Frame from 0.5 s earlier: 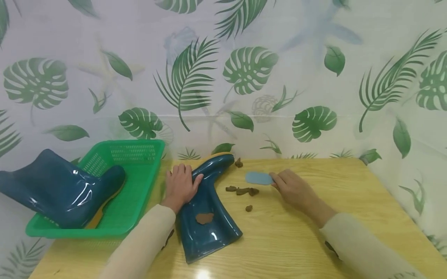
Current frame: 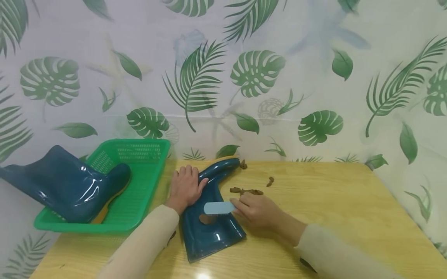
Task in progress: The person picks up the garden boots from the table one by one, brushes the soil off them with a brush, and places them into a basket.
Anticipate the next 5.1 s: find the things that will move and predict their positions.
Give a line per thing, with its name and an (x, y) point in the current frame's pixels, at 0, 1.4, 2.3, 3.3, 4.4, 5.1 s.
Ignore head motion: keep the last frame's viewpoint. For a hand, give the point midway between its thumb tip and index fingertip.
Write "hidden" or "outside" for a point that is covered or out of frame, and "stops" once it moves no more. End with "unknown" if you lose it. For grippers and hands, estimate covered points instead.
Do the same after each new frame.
light blue brush: (221, 208) (215, 230) (214, 217) (213, 222) (212, 218) (212, 226)
right hand: (239, 199) (232, 220) (229, 212) (229, 217) (228, 212) (228, 218)

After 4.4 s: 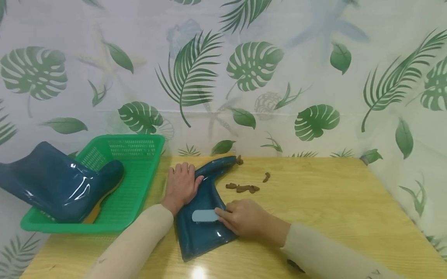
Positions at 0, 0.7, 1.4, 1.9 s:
dark blue rubber boot: (203, 203) (203, 202) (200, 182) (196, 156)
light blue brush: (208, 215) (208, 223) (217, 211) (209, 179)
flat brown patch of soil: hidden (202, 216) (201, 197) hidden
left hand: (206, 172) (206, 170) (198, 151) (190, 130)
right hand: (225, 209) (225, 215) (232, 203) (227, 180)

